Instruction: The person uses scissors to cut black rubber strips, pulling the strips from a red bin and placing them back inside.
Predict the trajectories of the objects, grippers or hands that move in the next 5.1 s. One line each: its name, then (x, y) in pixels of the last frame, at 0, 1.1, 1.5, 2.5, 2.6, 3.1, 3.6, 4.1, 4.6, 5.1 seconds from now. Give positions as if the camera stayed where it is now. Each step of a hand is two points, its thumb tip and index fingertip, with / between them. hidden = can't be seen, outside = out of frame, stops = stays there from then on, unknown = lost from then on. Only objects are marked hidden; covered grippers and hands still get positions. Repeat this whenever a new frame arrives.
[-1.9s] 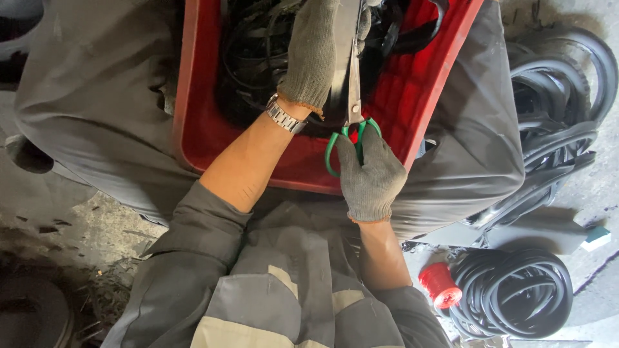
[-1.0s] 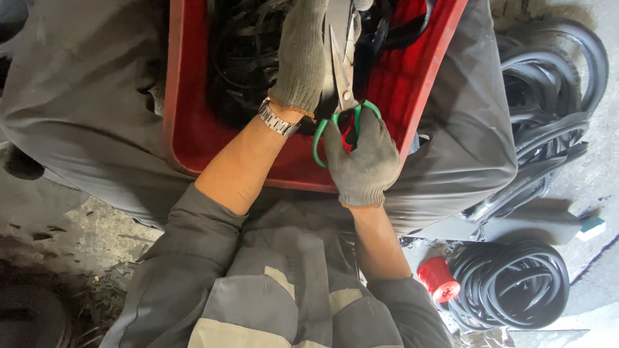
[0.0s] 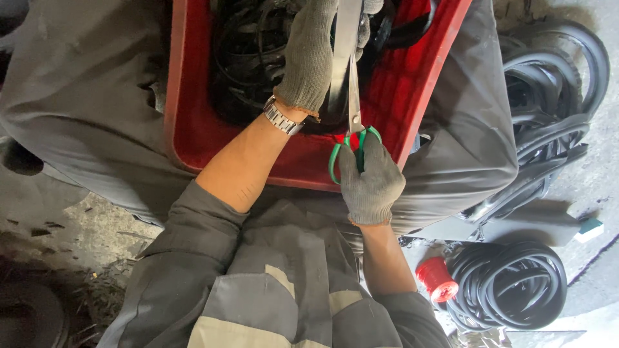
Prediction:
green-handled scissors: (355, 122) (359, 101) (372, 78) (353, 126) (353, 123) (356, 109) (360, 94) (376, 65) (393, 38) (419, 26)
black rubber ring: (343, 48) (351, 43) (360, 43) (341, 54) (341, 54) (344, 49) (346, 47) (359, 48) (365, 56) (391, 56)
left hand: (339, 21)/(345, 12) (358, 38)/(345, 9) (347, 32)/(363, 26) (335, 27)/(336, 4) (338, 32)/(329, 5) (344, 28)/(340, 14) (339, 35)/(333, 1) (345, 21)/(356, 29) (355, 21)/(368, 18) (375, 49)/(378, 69)
right hand: (345, 142)/(364, 132) (346, 126)/(366, 115) (359, 107)/(374, 99) (343, 148)/(360, 142) (343, 145)/(360, 140) (345, 135)/(363, 123) (346, 121)/(364, 116) (366, 96)/(378, 98) (385, 61)/(400, 82) (423, 32)/(423, 40)

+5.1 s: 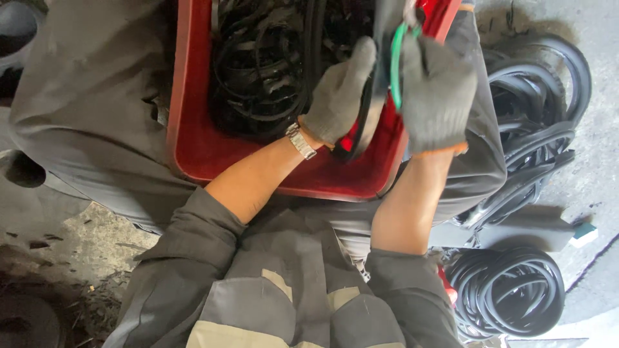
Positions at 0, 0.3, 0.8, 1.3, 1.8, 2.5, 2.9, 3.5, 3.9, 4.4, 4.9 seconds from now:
green-handled scissors: (404, 34) (379, 90) (393, 124) (363, 144) (356, 133) (359, 106) (372, 84) (392, 42) (403, 71) (397, 101) (376, 145)
black rubber ring: (381, 63) (359, 65) (377, 61) (343, 63) (343, 68) (347, 63) (352, 63) (363, 69) (389, 51) (380, 71) (356, 73)
left hand: (365, 57)/(370, 76) (338, 17)/outside outside/(391, 49) (321, 24)/(345, 22) (325, 25)/(356, 40) (330, 34)/(348, 36) (337, 40)/(357, 42) (353, 41)/(370, 39) (402, 75)/(365, 75) (378, 71)/(372, 53) outside/(365, 18)
right hand: (408, 39)/(409, 47) (381, 114)/(373, 109) (392, 144)/(377, 139) (361, 168)/(368, 158) (344, 154)/(362, 146) (346, 131)/(365, 127) (361, 111)/(373, 117) (386, 68)/(400, 79) (401, 95)/(405, 90) (394, 122)/(393, 117) (376, 173)/(382, 160)

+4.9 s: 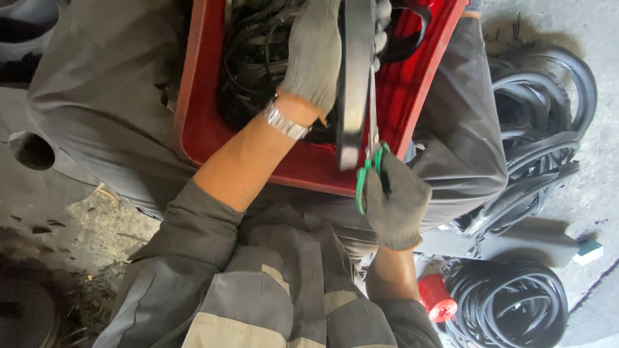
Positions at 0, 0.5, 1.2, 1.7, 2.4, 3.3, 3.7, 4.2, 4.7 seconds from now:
green-handled scissors: (373, 139) (360, 139) (349, 130) (351, 115) (355, 95) (377, 67) (368, 121) (359, 147) (351, 143)
black rubber ring: (356, 68) (347, 60) (337, 56) (336, 57) (339, 57) (349, 64) (351, 66) (349, 53) (340, 55)
left hand: outside/(366, 14) outside/(363, 16) (323, 4)/(352, 32) (336, 46)/(321, 11) (320, 37)/(332, 37) (327, 30)/(357, 34) (313, 4)/(326, 19) outside outside/(352, 2)
right hand: (373, 167)/(379, 155) (357, 163)/(367, 156) (337, 151)/(357, 142) (340, 138)/(360, 131) (342, 122)/(360, 115) (370, 91)/(383, 82) (365, 146)/(371, 139) (358, 168)/(366, 156) (344, 164)/(358, 155)

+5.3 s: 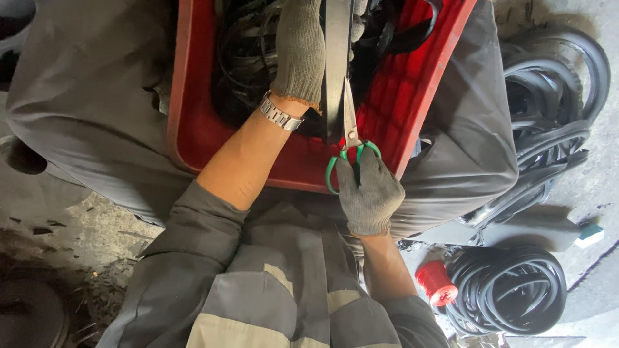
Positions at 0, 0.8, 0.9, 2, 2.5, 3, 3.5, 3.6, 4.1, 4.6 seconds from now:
green-handled scissors: (351, 136) (357, 113) (360, 108) (376, 70) (389, 63) (368, 147) (368, 152) (367, 146) (361, 132) (367, 112)
black rubber ring: (336, 58) (343, 52) (346, 52) (357, 49) (369, 53) (358, 58) (361, 62) (358, 64) (355, 58) (358, 51)
left hand: outside/(344, 7) (322, 2)/outside (328, 2)/(354, 5) (339, 15)/outside (350, 25)/(362, 1) outside/(375, 6) (340, 9)/(368, 5) (337, 0)/(370, 18) (347, 8)/(372, 9) (341, 21)/(363, 17)
right hand: (342, 156)/(361, 144) (345, 138)/(363, 132) (348, 136)/(367, 126) (365, 98)/(378, 95) (384, 88)/(389, 89) (368, 173)/(373, 168) (361, 175)/(370, 159) (359, 169)/(374, 157) (350, 153)/(369, 143) (353, 138)/(372, 128)

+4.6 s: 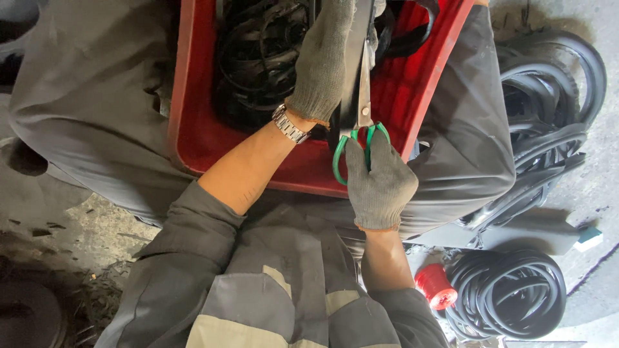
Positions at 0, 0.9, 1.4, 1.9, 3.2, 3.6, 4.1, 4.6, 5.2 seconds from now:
green-handled scissors: (365, 113) (404, 58) (412, 95) (444, 108) (476, 164) (527, 190) (559, 231) outside (406, 250)
black rubber ring: (356, 53) (375, 64) (375, 64) (376, 120) hidden (545, 165) (432, 188) (516, 291) (529, 295)
left hand: (339, 23)/(361, 20) (363, 41)/(377, 19) (372, 16)/(398, 23) (470, 160)/(426, 152) unknown
right hand: (351, 139)/(370, 129) (396, 84)/(405, 77) (396, 125)/(400, 108) (404, 127)/(402, 111) (432, 142)/(412, 137) (476, 151)/(442, 139) (459, 260)/(470, 234) (552, 303)/(551, 300) (393, 237)/(392, 239)

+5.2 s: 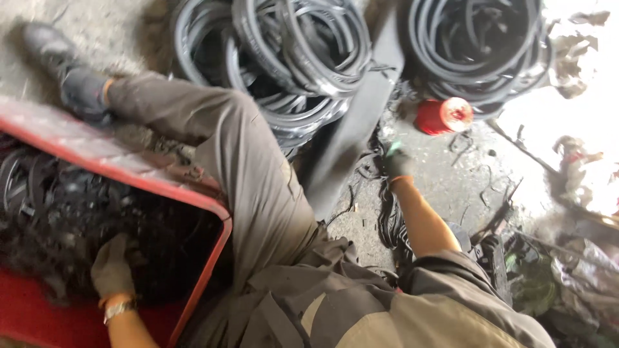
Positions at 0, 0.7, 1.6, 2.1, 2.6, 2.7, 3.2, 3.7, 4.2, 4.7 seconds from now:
green-handled scissors: (393, 148) (345, 152) (339, 154) stops
black rubber ring: hidden hidden outside outside outside outside (41, 305) (84, 230) (128, 138) (129, 156)
thin black rubber strip: hidden hidden hidden hidden hidden hidden hidden (140, 219) (147, 273) (87, 273)
left hand: (121, 237)/(128, 235) (132, 212)/(134, 209) (139, 210)/(143, 208) (124, 199)/(126, 192) outside outside (35, 271)/(50, 270) (164, 234)/(164, 238) (143, 318)/(163, 317) (59, 309)/(31, 310)
right hand: (386, 148)/(389, 149) (348, 170)/(349, 162) outside outside outside outside (75, 260)/(58, 230) (79, 176)/(78, 163) (101, 25)/(100, 25) (143, 99)/(131, 73)

